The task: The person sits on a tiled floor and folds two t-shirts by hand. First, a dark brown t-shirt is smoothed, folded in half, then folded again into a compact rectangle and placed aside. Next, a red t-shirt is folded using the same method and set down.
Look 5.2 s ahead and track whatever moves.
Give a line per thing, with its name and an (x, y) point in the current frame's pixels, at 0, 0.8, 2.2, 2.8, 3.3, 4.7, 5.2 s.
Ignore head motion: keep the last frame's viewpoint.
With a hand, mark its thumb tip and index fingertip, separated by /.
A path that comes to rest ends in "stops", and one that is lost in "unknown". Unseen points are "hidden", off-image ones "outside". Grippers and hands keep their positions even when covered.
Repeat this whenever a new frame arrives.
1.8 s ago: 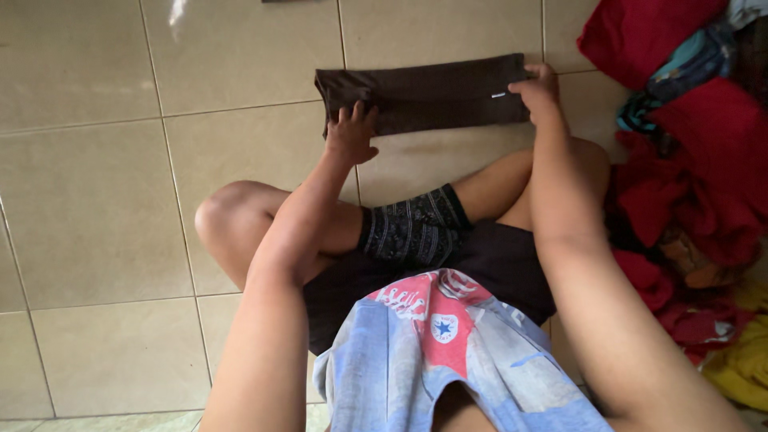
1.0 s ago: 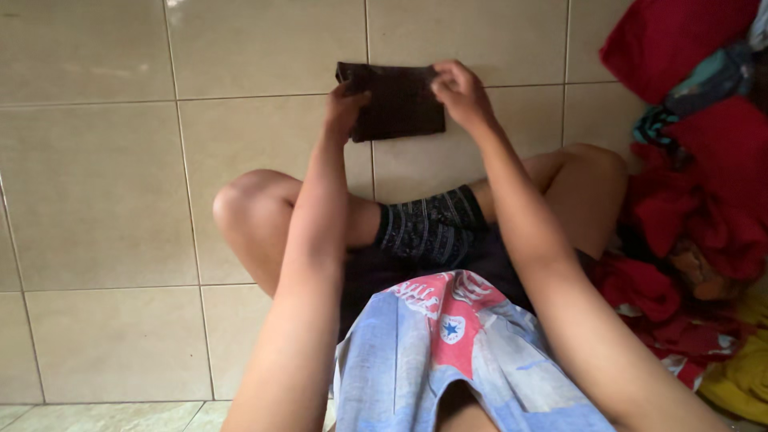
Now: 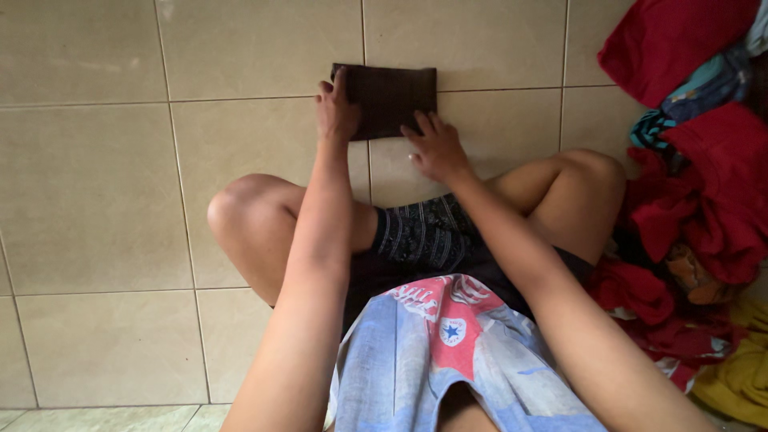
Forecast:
dark brown t-shirt: (388, 102) (396, 113) (422, 115) (419, 117) (421, 111) outside outside
left hand: (352, 105)/(340, 65) (354, 105)/(347, 95) (397, 114)/(383, 95) (397, 89)/(384, 84) (390, 72)/(383, 75) (254, 7)/outside outside
right hand: (410, 157)/(403, 126) (380, 164)/(388, 127) (395, 162)/(410, 119) (424, 124)/(438, 110) (458, 79)/(467, 81) (404, 77)/(425, 43) (398, 93)/(418, 58)

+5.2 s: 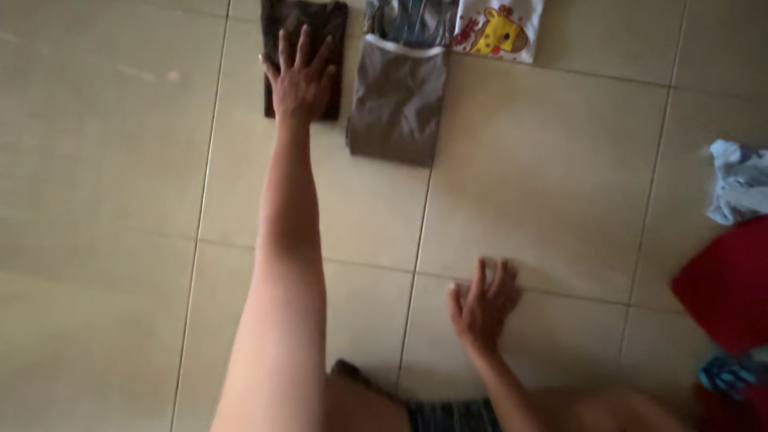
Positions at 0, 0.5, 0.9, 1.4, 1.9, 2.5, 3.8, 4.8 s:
dark brown t-shirt: (302, 58) (304, 0) outside outside (343, 10) (343, 10) hidden hidden
red t-shirt with grey collar: (727, 286) (727, 286) (727, 286) (727, 286) (727, 286) (727, 286) (459, 296) (449, 263)
left hand: (332, 67)/(328, 38) (333, 71)/(318, 39) (345, 59)/(334, 30) (362, 51)/(352, 17) (363, 161)/(351, 138) (429, 262)/(422, 226) (432, 280)/(431, 270) (355, 257)/(337, 247)
right hand: (454, 287)/(483, 261) (446, 242)/(470, 219) (428, 184)/(452, 163) (436, 184)/(462, 164) (460, 208)/(473, 182) (615, 261)/(630, 248) (450, 338)/(447, 334) (576, 308)/(583, 301)

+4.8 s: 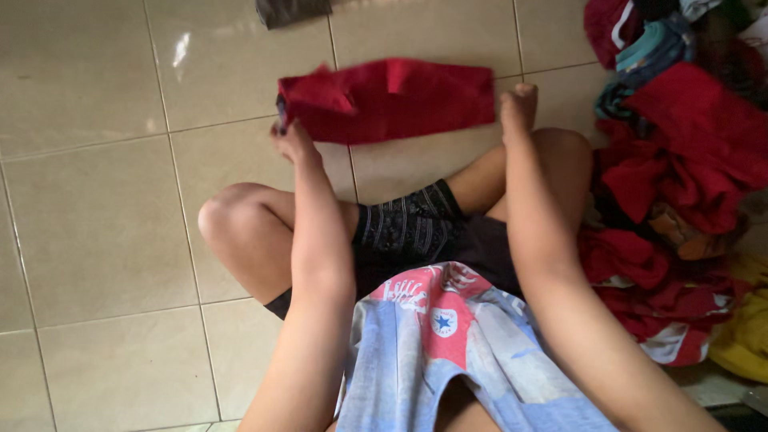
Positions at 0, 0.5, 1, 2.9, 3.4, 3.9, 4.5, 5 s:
red t-shirt with grey collar: (386, 102) (384, 108) (398, 133) (462, 62) (438, 36) (421, 18) (412, 120) (422, 55)
left hand: (296, 120)/(279, 119) (353, 140)/(338, 98) (335, 123)/(325, 111) (246, 78)/(238, 65) unknown
right hand: (503, 94)/(509, 86) (450, 122)/(454, 102) (489, 122)/(483, 120) (673, 6)/outside unknown

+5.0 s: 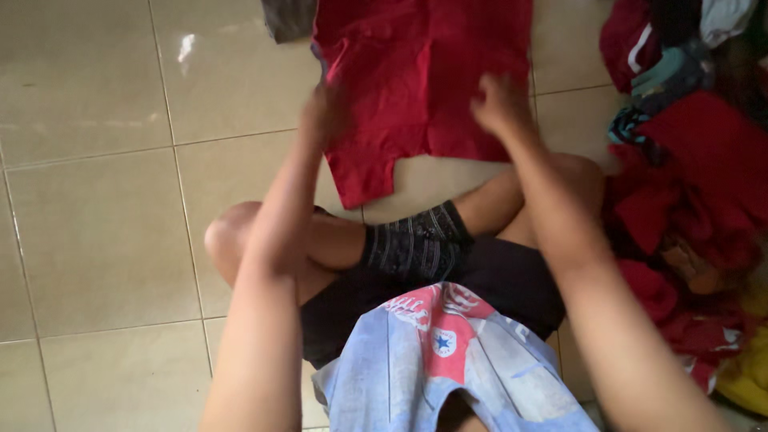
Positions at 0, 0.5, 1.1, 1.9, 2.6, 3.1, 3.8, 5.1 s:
red t-shirt with grey collar: (422, 78) (425, 101) (432, 101) (432, 101) (432, 101) (404, 89) (397, 100) (399, 95)
folded grey-brown shirt with white collar: (288, 18) (288, 18) outside outside (240, 53) stops
left hand: (335, 110)/(329, 106) (360, 165)/(349, 168) (327, 4)/outside outside (376, 113)/(368, 81) (373, 161)/(364, 152) (353, 188)/(351, 185) (318, 128)/(303, 128)
right hand: (477, 102)/(486, 83) (471, 141)/(489, 137) (451, 126)/(470, 91) (457, 127)/(481, 90) (460, 121)/(472, 84) (483, 139)/(489, 122) (489, 152)/(489, 154) (493, 117)/(507, 90)

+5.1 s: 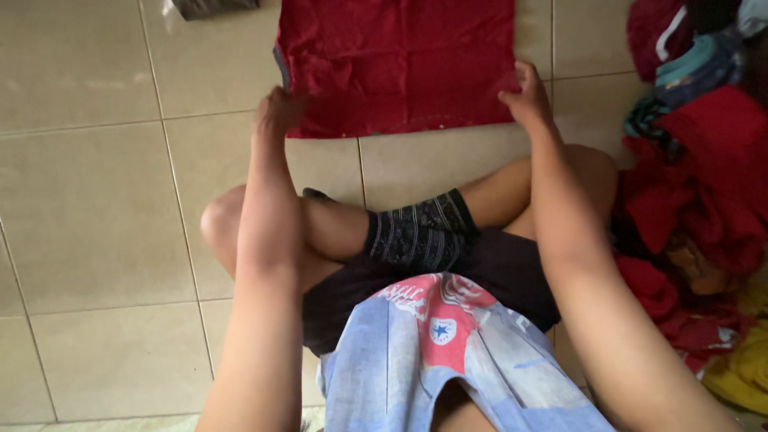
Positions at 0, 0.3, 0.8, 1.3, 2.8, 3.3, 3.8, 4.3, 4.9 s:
red t-shirt with grey collar: (398, 62) (397, 63) (397, 67) (418, 72) (432, 69) stops
left hand: (306, 97)/(290, 96) (307, 123)/(297, 119) (296, 126)/(289, 114) (319, 143)/(321, 126) (329, 102)/(328, 111) (333, 106)/(323, 98) (330, 104)/(323, 81) (328, 104)/(334, 83) (365, 135)/(358, 98)
right hand: (501, 94)/(519, 64) (505, 103)/(524, 76) (501, 109)/(515, 81) (528, 107)/(535, 87) (370, 90)/(370, 82) (386, 119)/(394, 108) (384, 111)/(388, 97) (384, 113)/(384, 94) (382, 134)/(383, 110)

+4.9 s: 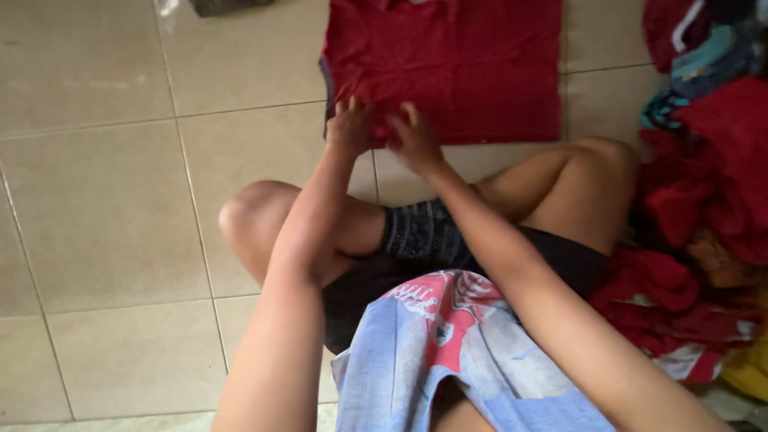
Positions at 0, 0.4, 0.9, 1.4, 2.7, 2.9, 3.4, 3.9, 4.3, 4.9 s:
red t-shirt with grey collar: (444, 70) (427, 78) (420, 81) (419, 81) (427, 79) (422, 77) (420, 78) (420, 84) (428, 82) (433, 63)
left hand: (376, 141)/(368, 104) (348, 133)/(350, 98) (338, 125)/(336, 111) (341, 118)/(342, 87) (432, 136)/(428, 135) (426, 137)/(424, 137) (335, 145)/(335, 147) (337, 142)/(338, 149) (339, 62)/(334, 51) outside
right hand: (394, 140)/(395, 116) (520, 110)/(519, 92) (526, 102)/(523, 98) (519, 93)/(521, 87) (478, 134)/(480, 138) (521, 125)/(523, 131) (516, 126)/(522, 133) (507, 129)/(519, 134) (522, 45)/(526, 44) outside

